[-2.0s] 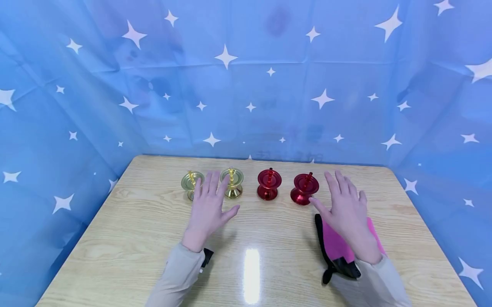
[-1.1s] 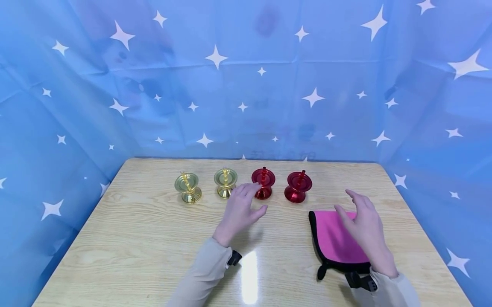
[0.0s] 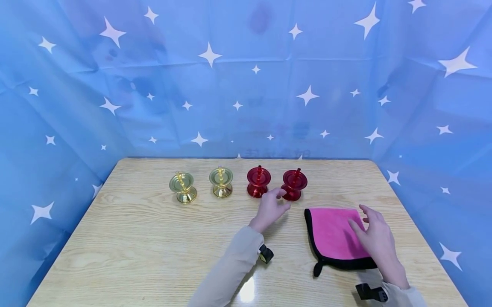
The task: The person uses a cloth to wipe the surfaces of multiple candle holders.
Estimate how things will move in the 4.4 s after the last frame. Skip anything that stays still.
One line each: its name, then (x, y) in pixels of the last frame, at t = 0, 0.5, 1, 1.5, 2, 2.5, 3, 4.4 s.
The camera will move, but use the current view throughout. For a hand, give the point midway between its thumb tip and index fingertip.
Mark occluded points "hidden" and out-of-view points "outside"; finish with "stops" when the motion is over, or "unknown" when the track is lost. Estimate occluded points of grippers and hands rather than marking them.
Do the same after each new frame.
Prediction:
pink cloth with black trim: (337, 237) (337, 237) (337, 237) (336, 236) (337, 235) (337, 232) (335, 225) (317, 197)
left hand: (294, 198) (295, 191) (297, 188) (298, 189) (299, 192) (301, 195) (299, 194) (293, 187)
right hand: (362, 214) (366, 221) (366, 225) (365, 228) (363, 224) (360, 213) (360, 211) (331, 195)

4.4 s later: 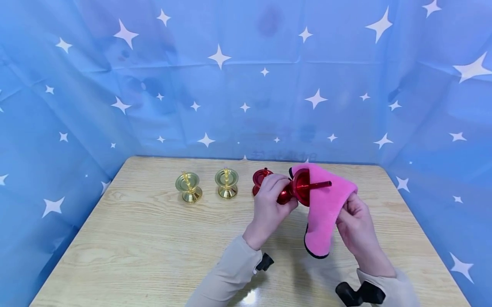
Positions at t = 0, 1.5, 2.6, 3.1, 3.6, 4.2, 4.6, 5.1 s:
red metal candle holder: (298, 188) (297, 186) (292, 184) (295, 187) (288, 185) (286, 181) (287, 182) (294, 188)
pink cloth with black trim: (325, 200) (323, 197) (330, 195) (324, 195) (320, 195) (315, 205) (305, 201) (311, 194)
left hand: (299, 190) (291, 186) (289, 189) (293, 193) (287, 190) (284, 186) (286, 186) (291, 192)
right hand: (338, 200) (334, 192) (340, 189) (325, 192) (321, 207) (329, 208) (320, 206) (320, 185)

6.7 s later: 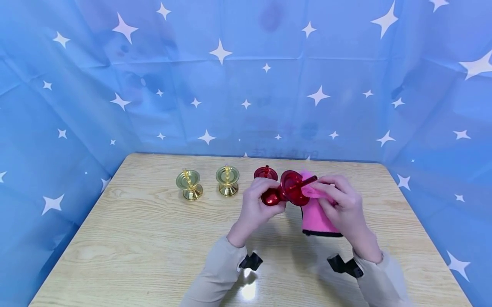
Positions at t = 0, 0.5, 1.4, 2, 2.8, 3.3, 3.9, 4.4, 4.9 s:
red metal candle holder: (288, 190) (292, 188) (283, 183) (298, 185) (302, 179) (295, 174) (286, 172) stops
pink cloth with black trim: (317, 207) (302, 224) (293, 218) (300, 221) (301, 217) (293, 216) stops
left hand: (290, 195) (286, 191) (289, 192) (298, 199) (292, 191) (285, 185) (277, 184) stops
right hand: (321, 189) (310, 198) (307, 188) (316, 187) (319, 183) (309, 189) (297, 193) (303, 185) (295, 186)

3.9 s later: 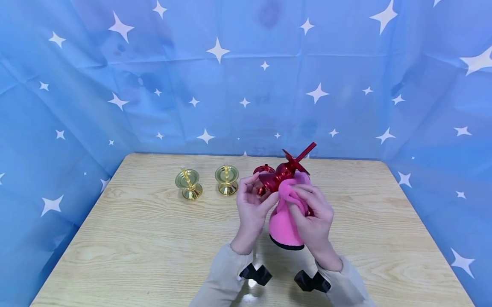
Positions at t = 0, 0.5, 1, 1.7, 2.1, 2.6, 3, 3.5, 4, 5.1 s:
red metal candle holder: (285, 171) (289, 173) (286, 172) (290, 173) (289, 175) (290, 175) (287, 173) (296, 179) (294, 183) (300, 178)
pink cloth with black trim: (288, 213) (289, 216) (290, 215) (293, 212) (295, 217) (290, 218) (293, 212) (303, 216) (304, 219) (332, 219)
left hand: (276, 183) (277, 185) (276, 184) (284, 194) (280, 192) (276, 187) (279, 184) (292, 191) (298, 193) (307, 182)
right hand: (296, 193) (302, 184) (294, 185) (287, 186) (296, 195) (301, 189) (311, 183) (325, 195) (327, 196) (365, 199)

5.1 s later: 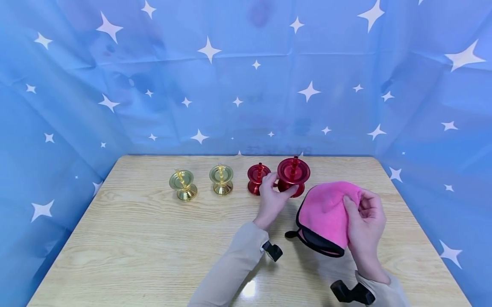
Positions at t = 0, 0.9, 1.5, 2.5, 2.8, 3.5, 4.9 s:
red metal candle holder: (258, 178) (258, 178) (258, 178) (258, 178) (258, 179) (258, 179) (266, 185)
pink cloth with black trim: (325, 215) (335, 222) (335, 223) (331, 221) (328, 221) (323, 219) (301, 206)
left hand: (300, 179) (304, 187) (302, 189) (288, 195) (268, 189) (265, 184) (270, 190)
right hand: (356, 195) (367, 202) (367, 202) (363, 200) (358, 199) (352, 197) (331, 188)

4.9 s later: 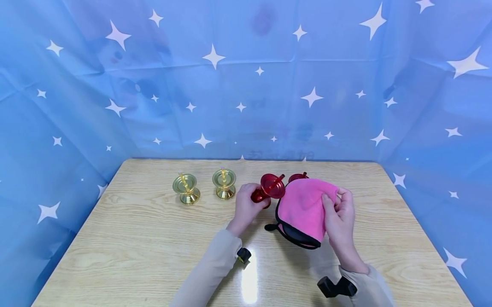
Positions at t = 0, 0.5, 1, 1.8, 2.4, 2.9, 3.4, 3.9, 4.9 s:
red metal candle holder: (268, 188) (276, 194) (275, 190) (277, 195) (276, 192) (277, 193) (271, 190) (273, 188) (274, 192)
pink cloth with black trim: (304, 211) (301, 204) (294, 204) (293, 204) (291, 205) (292, 205) (296, 202) (288, 198) (297, 194)
right hand: (334, 193) (324, 185) (307, 187) (307, 186) (304, 190) (303, 187) (311, 188) (296, 198) (306, 185)

